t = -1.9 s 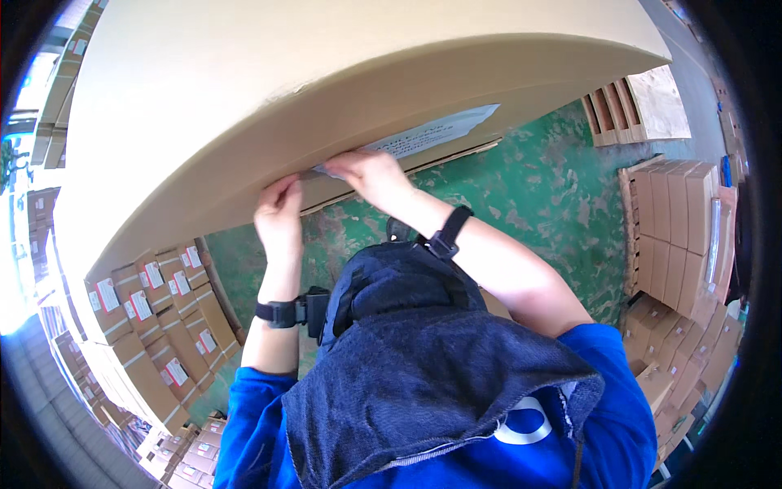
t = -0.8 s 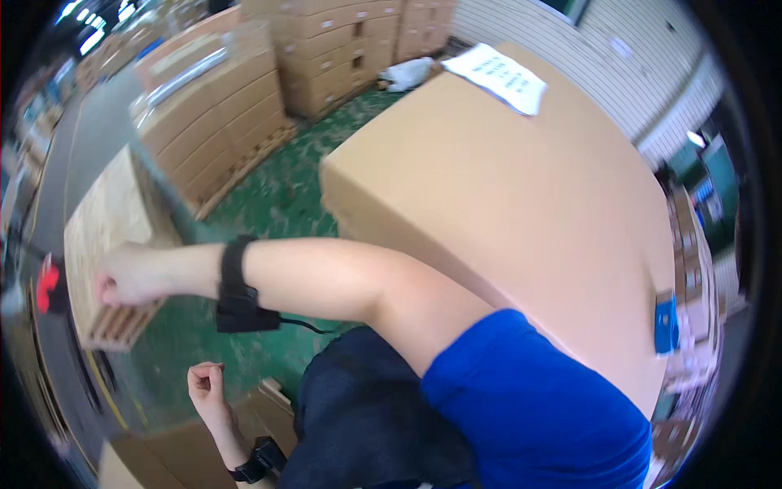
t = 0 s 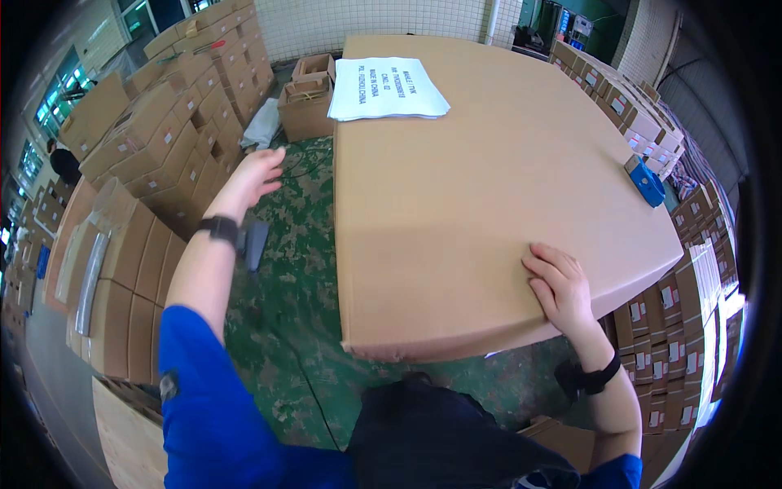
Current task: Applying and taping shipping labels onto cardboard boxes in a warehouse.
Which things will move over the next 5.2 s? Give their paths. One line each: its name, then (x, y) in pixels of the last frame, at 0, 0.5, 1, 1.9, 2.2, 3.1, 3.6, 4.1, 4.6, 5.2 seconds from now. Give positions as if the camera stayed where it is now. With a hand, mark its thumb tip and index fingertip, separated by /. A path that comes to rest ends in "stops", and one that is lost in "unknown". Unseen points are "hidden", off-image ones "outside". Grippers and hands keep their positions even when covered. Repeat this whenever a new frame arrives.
blue tape dispenser: (645, 182) (645, 182) (645, 182) (656, 229) (643, 215) (627, 172) stops
stack of white shipping labels: (385, 89) (390, 96) (511, 231) (537, 228) stops
strip of clear tape: hidden hidden hidden hidden (629, 191) (687, 169) (637, 160) (519, 138) (510, 146) (488, 143)
left hand: (284, 150)/(273, 151) (352, 108)/(352, 106) (498, 295)/(480, 274) (643, 203)/(631, 207) (630, 172)/(616, 162) (697, 108)/(697, 97) (653, 62)/(645, 36) (431, 136)/(408, 117) (419, 135)/(403, 135) (416, 151)/(405, 150)
right hand: (537, 279)/(534, 259) (534, 280)/(534, 265) (644, 246)/(636, 213) (672, 267)/(674, 217) (660, 245)/(667, 216) (682, 181)/(647, 127) (642, 215)/(611, 201) (583, 148)/(579, 142) (576, 150)/(574, 140) (549, 152)/(551, 143)

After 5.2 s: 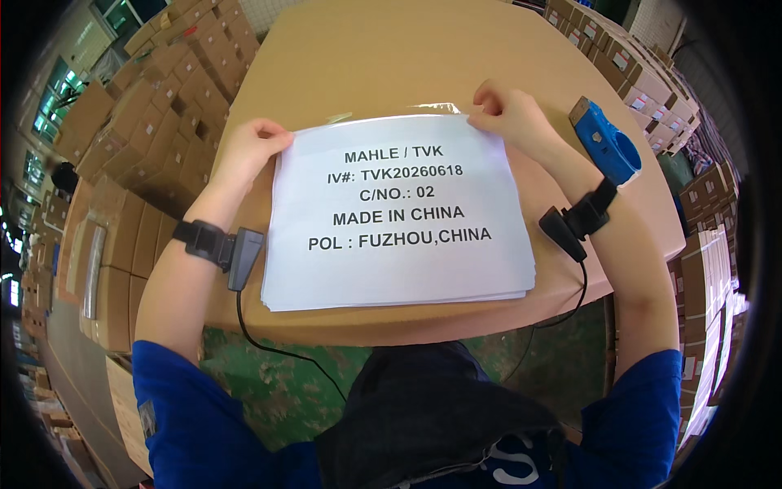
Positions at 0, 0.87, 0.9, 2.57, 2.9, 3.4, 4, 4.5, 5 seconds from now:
white shipping label sheet: (397, 208) (664, 321) (671, 318) (646, 439) (630, 465) (613, 484) outside outside (599, 487)
strip of clear tape: (381, 116) (678, 349) (683, 341) (651, 449) (631, 478) outside hidden hidden hidden
left hand: (293, 139)/(287, 138) (525, 423)/(513, 395) (569, 397)/(565, 369) (667, 435)/(667, 436) (638, 482)/(637, 483) outside outside outside outside
right hand: (475, 119)/(482, 107) (704, 320)/(716, 314) (706, 318)/(717, 313) (633, 458)/(631, 460) (624, 470)/(621, 474) (627, 465)/(625, 464) (616, 477)/(620, 472) outside (651, 410)/(652, 409)

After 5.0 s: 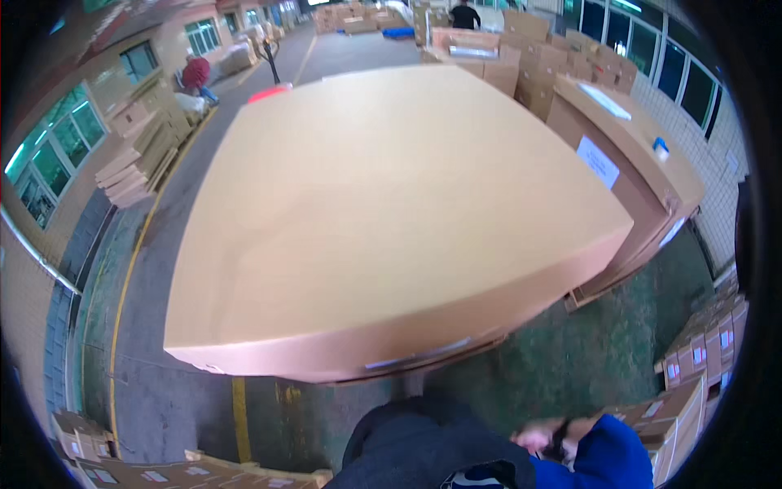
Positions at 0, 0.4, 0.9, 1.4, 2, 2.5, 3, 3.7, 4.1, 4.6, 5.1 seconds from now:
blue tape dispenser: (661, 148) (661, 148) (661, 148) (661, 148) (661, 148) (661, 148) (661, 148) (658, 145) (652, 132) (637, 120) (657, 141)
left hand: (338, 423)/(340, 427) (344, 403)/(345, 407) (371, 386)/(372, 390) (467, 358)/(468, 362) (524, 322)/(526, 324) (560, 278)/(562, 279) (552, 251)/(556, 251) (571, 152)/(569, 151) (602, 95)/(602, 102) (627, 100)/(629, 106) (624, 78)/(625, 79)
right hand: (520, 429)/(518, 435) (516, 411)/(515, 415) (518, 442)/(516, 445) (542, 470)/(539, 472) (613, 408)/(610, 410) (689, 195)/(686, 195) (691, 174)/(690, 178) (655, 141)/(658, 138) (655, 127)/(654, 122) (636, 116)/(643, 113) (656, 144)/(658, 133)

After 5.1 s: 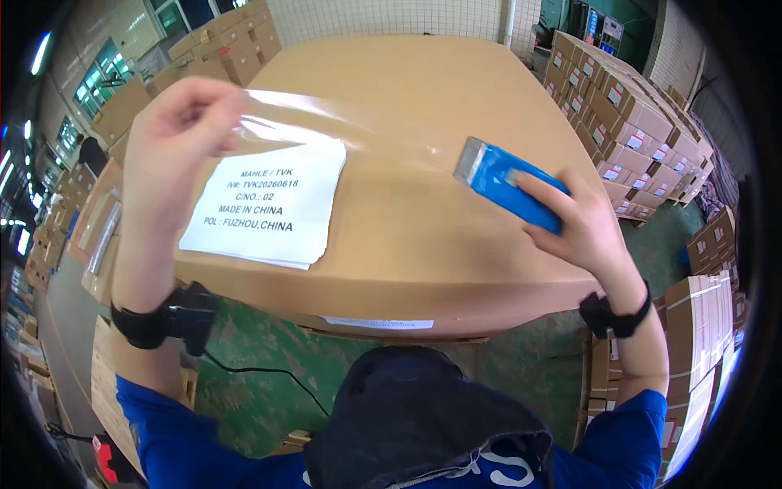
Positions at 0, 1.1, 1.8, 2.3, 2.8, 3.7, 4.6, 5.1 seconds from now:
blue tape dispenser: (513, 186) (505, 138) stops
white shipping label sheet: (266, 202) (266, 202) (266, 202) (266, 202) (266, 202) (266, 202) (283, 187) (213, 146)
strip of clear tape: (342, 128) (211, 136) (197, 144) (235, 116) (249, 118) (267, 131) (280, 125) (203, 103)
left hand: (233, 107)/(239, 102) (145, 83)/(149, 76) (142, 128)/(149, 119) (175, 131)/(182, 124) (194, 134)/(198, 123) (219, 138)/(219, 141) (231, 138)/(228, 138) (152, 136)/(152, 132)
right hand: (535, 226)/(528, 184) (233, 230)/(239, 136) (309, 169)/(300, 144) (309, 135)/(324, 101) (327, 93)/(336, 82) (329, 124)/(336, 122) (340, 117)/(351, 109) (300, 80)/(311, 75)

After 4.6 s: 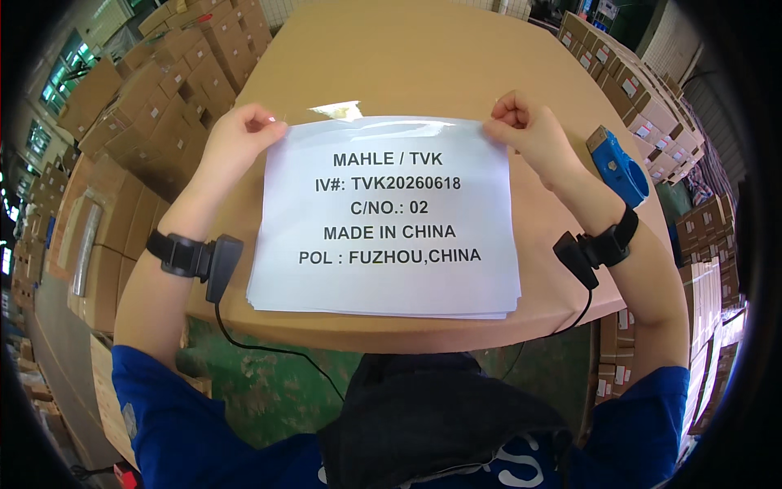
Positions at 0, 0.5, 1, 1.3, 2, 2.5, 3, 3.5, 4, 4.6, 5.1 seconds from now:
white shipping label sheet: (387, 211) (356, 179) (236, 295) (192, 363) (129, 343) (160, 395) outside outside outside outside outside
white shipping label sheet: hidden hidden hidden hidden (146, 398) (227, 484) outside (300, 438) (217, 413) (244, 463) (260, 455)
strip of clear tape: (385, 120) (341, 73) (160, 344) (99, 372) (91, 317) (137, 403) outside outside outside outside hidden
left hand: (284, 131)/(275, 131) (158, 149)/(154, 139) unknown
right hand: (488, 127)/(494, 116) (570, 111)/(580, 107) (597, 195)/(620, 182) (454, 304)/(504, 280) (113, 271)/(113, 266) (100, 332)/(97, 327) outside unknown

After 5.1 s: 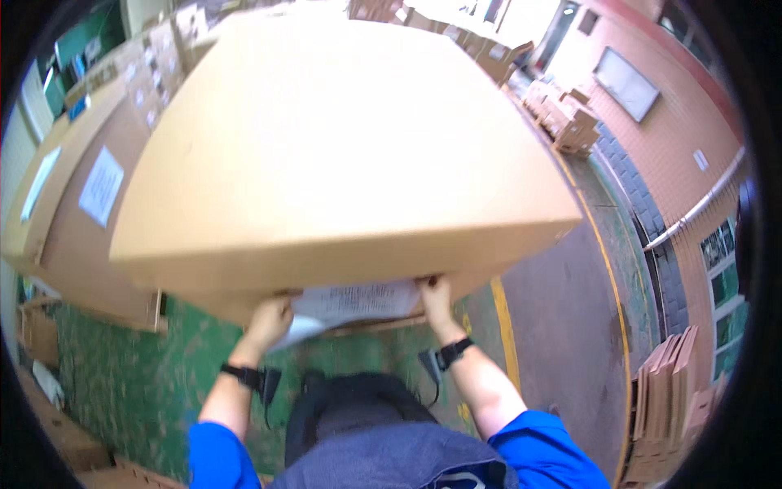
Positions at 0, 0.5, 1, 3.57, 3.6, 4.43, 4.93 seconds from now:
blue tape dispenser: (77, 109) (77, 109) (77, 109) (67, 102) (68, 102) (47, 85) (57, 81)
stack of white shipping labels: (39, 183) (39, 183) (39, 183) (39, 183) (39, 183) (34, 149) hidden
white shipping label sheet: (299, 330) (295, 332) (281, 346) (23, 190) (23, 190) hidden hidden
left hand: (289, 309)/(298, 298) (290, 305)/(297, 292) (257, 323)/(259, 306) unknown
right hand: (421, 276)/(424, 271) (407, 277)/(410, 274) (293, 295)/(291, 290) (67, 98)/(64, 93) (67, 98)/(65, 93) (49, 101)/(44, 98) (55, 103)/(50, 95)

